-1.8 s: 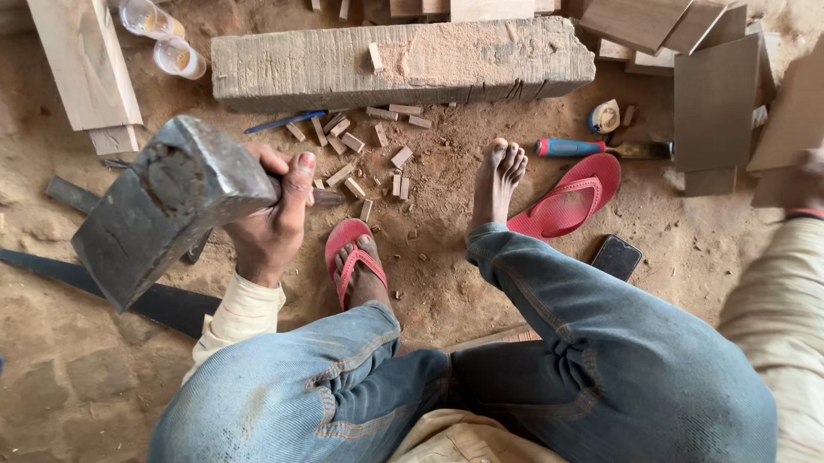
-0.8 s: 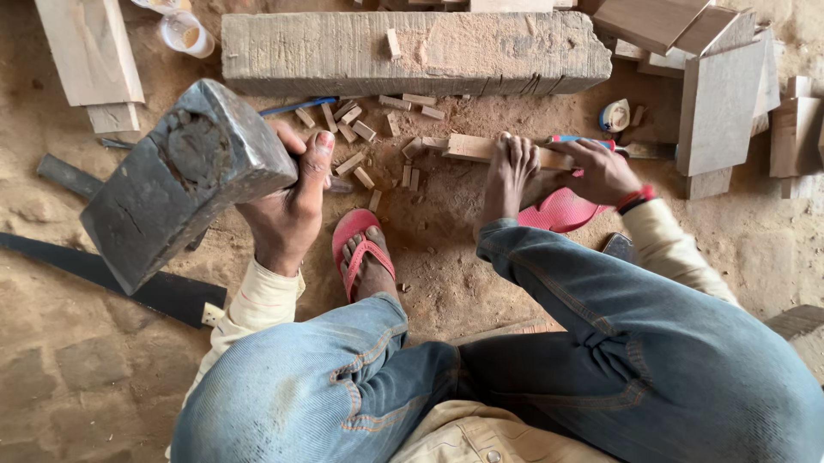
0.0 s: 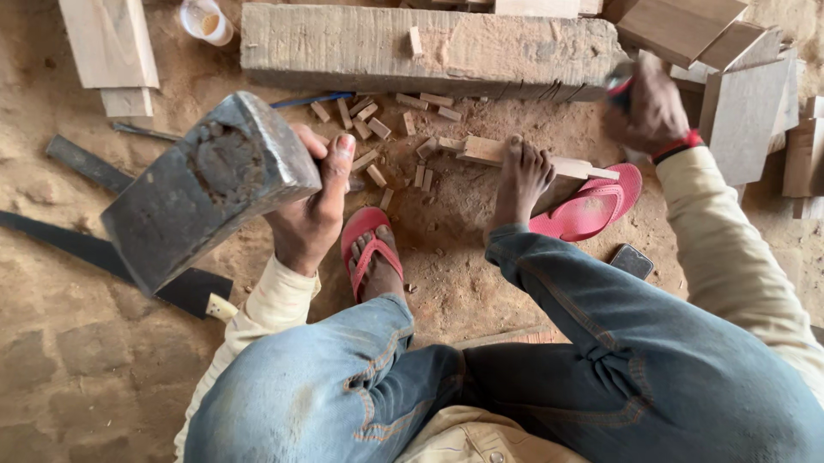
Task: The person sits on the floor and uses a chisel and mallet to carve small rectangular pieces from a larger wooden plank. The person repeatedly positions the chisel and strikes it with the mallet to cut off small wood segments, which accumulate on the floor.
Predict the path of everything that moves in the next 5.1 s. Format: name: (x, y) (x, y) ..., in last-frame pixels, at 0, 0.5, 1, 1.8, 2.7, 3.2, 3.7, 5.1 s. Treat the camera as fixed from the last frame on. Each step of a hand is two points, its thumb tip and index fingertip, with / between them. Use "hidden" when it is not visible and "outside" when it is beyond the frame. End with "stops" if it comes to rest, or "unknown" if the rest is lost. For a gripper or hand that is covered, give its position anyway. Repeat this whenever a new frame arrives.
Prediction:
heavy iron adze hammer: (212, 186) (207, 199) (190, 191) (187, 182) (199, 163) (364, 64) (399, 104) (272, 115)
chisel with blue and red handle: (621, 87) (485, 69) (467, 58) (483, 71) (475, 102) (488, 117) hidden (492, 141)
left hand: (349, 143)/(328, 162) (348, 154)/(319, 160) (338, 148)/(308, 154) (332, 141)/(302, 149) (355, 154)/(324, 129) (415, 133)/(399, 111) (406, 144)/(408, 118) (400, 157)/(409, 132)
right hand: (604, 95)/(612, 69) (459, 23)/(460, 34) (438, 27)/(438, 26) (432, 37)/(444, 46) (435, 120)/(445, 101) (448, 127)/(477, 99) (446, 149)/(467, 82) (441, 163)/(454, 83)

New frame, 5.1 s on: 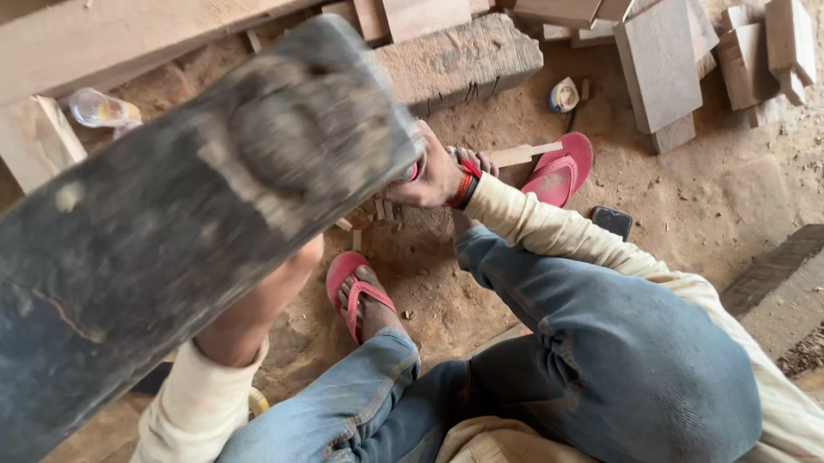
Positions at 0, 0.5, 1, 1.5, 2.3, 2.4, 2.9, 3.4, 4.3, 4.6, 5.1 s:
heavy iron adze hammer: (193, 225) (318, 217) (258, 236) (197, 249) (232, 213) (221, 216) (191, 219) (188, 220) (158, 226) (164, 230) (169, 231)
chisel with blue and red handle: (412, 170) (419, 149) (427, 124) (437, 95) (489, 136) (491, 131) (487, 125) (389, 91) (338, 122) (368, 140) (386, 144)
wooden plank with tenon ends: (502, 157) (502, 157) (502, 157) (502, 157) (465, 156) (461, 155) (472, 162) (480, 150) stops
left hand: (327, 217)/(327, 192) (342, 214)/(335, 193) (364, 216)/(367, 205) (315, 189)/(327, 204) (343, 191)/(341, 173) (336, 187)/(332, 176) (314, 173)/(311, 205) (314, 172)/(309, 207) (297, 182)/(275, 197) (302, 180)/(285, 202) (308, 189)/(284, 190)
right hand: (385, 197)/(372, 122) (401, 185)/(386, 121) (367, 207)/(356, 164) (399, 73)/(414, 72) (420, 198)/(395, 133) (431, 202)/(390, 139) (428, 182)/(431, 164) (343, 107)/(368, 90) (297, 146)/(319, 125) (329, 165)/(353, 145) (345, 164)/(366, 148)

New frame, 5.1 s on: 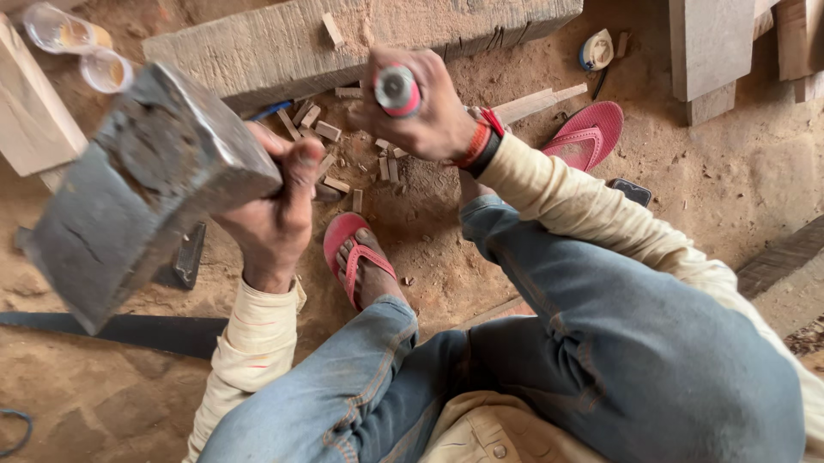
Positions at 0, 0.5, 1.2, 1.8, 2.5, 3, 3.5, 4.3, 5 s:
heavy iron adze hammer: (148, 190) (240, 169) (236, 128) (179, 177) (335, 182) (329, 200) (306, 216) (178, 270) (43, 394)
chisel with blue and red handle: (400, 98) (409, 110) (419, 125) (422, 133) (431, 160) (438, 181) (434, 180) (490, 52) (367, 212)
left hand: (309, 148)/(281, 147) (308, 180)/(276, 124) (336, 167)/(325, 141) (325, 178)/(319, 149) (344, 194)/(338, 156) (342, 219)/(343, 183) (343, 223)/(328, 177) (334, 179)/(276, 164) (115, 312)/(16, 318)
right hand: (352, 119)/(376, 102) (385, 133)/(396, 118) (394, 151)/(395, 121) (394, 161)/(402, 144) (410, 186)/(381, 120) (408, 193)/(397, 106) (416, 197)/(430, 102) (514, 27)/(499, 55) (315, 275)/(294, 257)

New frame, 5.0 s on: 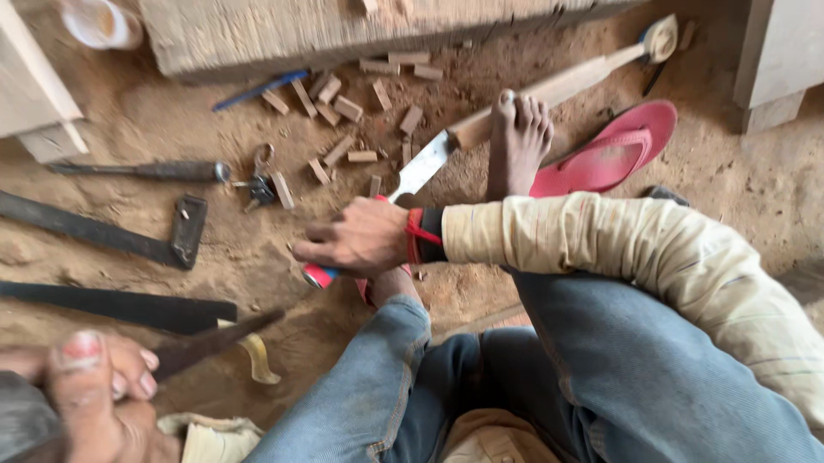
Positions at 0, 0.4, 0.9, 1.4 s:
heavy iron adze hammer: (32, 418) (144, 351) (246, 296) (244, 297)
left hand: (112, 325)/outside (238, 308)/(152, 300) (308, 295)/(290, 291) (309, 288)/(291, 286)
right hand: (327, 267)/(305, 247) (312, 256)/(301, 228) (321, 251)/(302, 224) (319, 239)/(301, 214)

